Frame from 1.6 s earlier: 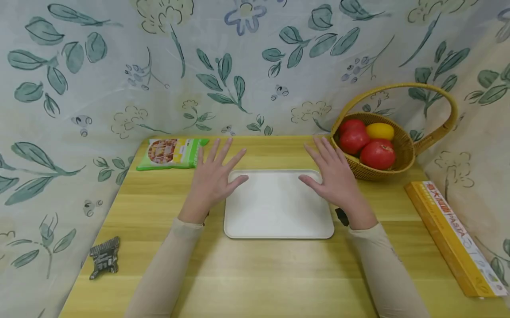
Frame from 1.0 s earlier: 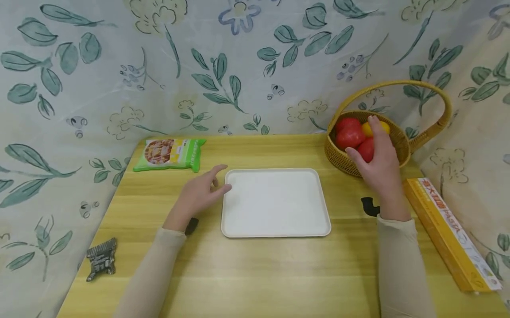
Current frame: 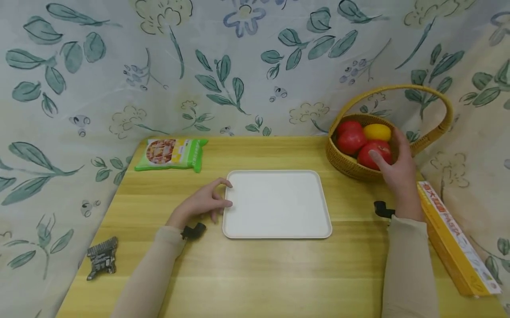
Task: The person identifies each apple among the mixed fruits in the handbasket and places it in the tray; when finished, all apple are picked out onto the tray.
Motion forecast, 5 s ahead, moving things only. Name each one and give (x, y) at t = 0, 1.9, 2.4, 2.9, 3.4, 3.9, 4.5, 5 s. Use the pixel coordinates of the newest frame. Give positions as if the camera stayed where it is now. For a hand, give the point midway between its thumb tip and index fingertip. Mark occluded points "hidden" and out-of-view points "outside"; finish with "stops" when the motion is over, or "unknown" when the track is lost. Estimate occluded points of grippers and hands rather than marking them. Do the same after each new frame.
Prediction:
red apple: (374, 155) (375, 154) (381, 151) (374, 152) (344, 153) (314, 159) (279, 170) (254, 180)
right hand: (390, 139) (381, 148) (389, 143) (379, 141) (352, 146) (325, 157) (287, 170) (260, 178)

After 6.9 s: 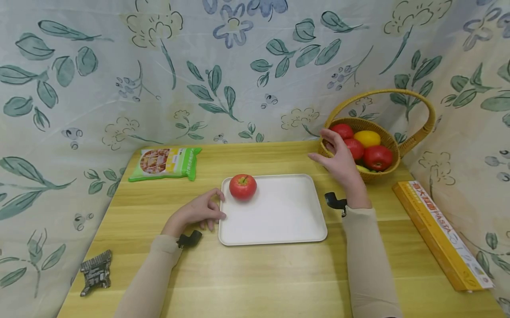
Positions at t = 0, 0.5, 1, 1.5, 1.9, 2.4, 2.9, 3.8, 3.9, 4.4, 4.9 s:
right hand: (321, 142) (350, 136) (356, 135) (357, 136) (356, 138) (354, 140) (353, 142) (354, 145) (354, 145) (361, 135) (359, 138)

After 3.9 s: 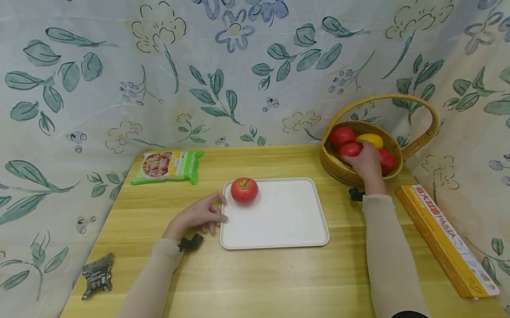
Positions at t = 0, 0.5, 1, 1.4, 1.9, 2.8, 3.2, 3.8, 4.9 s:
red apple: (351, 153) (356, 146) (354, 147) (347, 150) (334, 156) (304, 184) stops
right hand: (356, 147) (362, 138) (361, 140) (354, 144) (339, 154) (309, 183) (308, 186) (307, 187) (332, 166)

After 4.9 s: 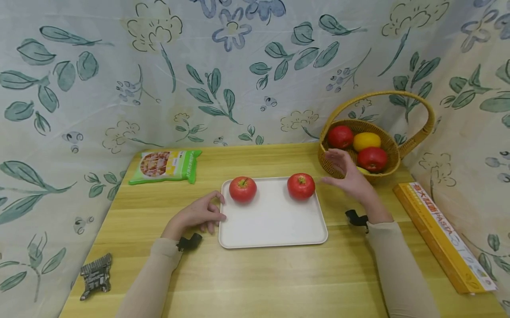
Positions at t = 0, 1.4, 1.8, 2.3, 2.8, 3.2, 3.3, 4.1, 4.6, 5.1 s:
red apple: (372, 159) (372, 159) (372, 159) (372, 159) (369, 159) (369, 159) (369, 159) (366, 158) (364, 155) (362, 152)
right hand: (330, 165) (380, 139) (380, 139) (377, 142) (372, 149) (371, 152) (370, 153) (370, 150) (372, 144) (369, 141)

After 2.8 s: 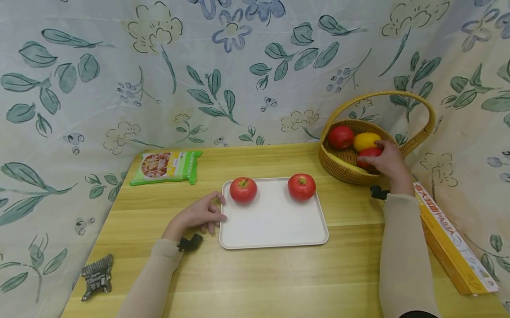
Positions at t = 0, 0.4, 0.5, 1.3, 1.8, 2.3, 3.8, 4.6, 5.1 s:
red apple: (370, 159) (369, 159) (369, 159) (367, 159) (366, 155) (362, 151) (295, 176) (251, 217) (245, 226)
right hand: (373, 149) (371, 153) (371, 153) (371, 150) (373, 144) (369, 141) (300, 176) (253, 217) (246, 226)

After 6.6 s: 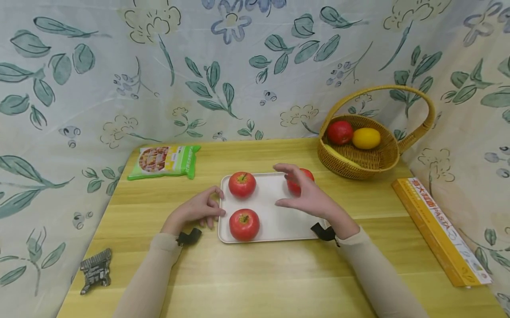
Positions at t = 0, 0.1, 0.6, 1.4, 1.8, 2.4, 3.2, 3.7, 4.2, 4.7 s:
right hand: (279, 185) (290, 177) (336, 144) (362, 107) (358, 106) (352, 113) (346, 120) (345, 123) (343, 126) (340, 128)

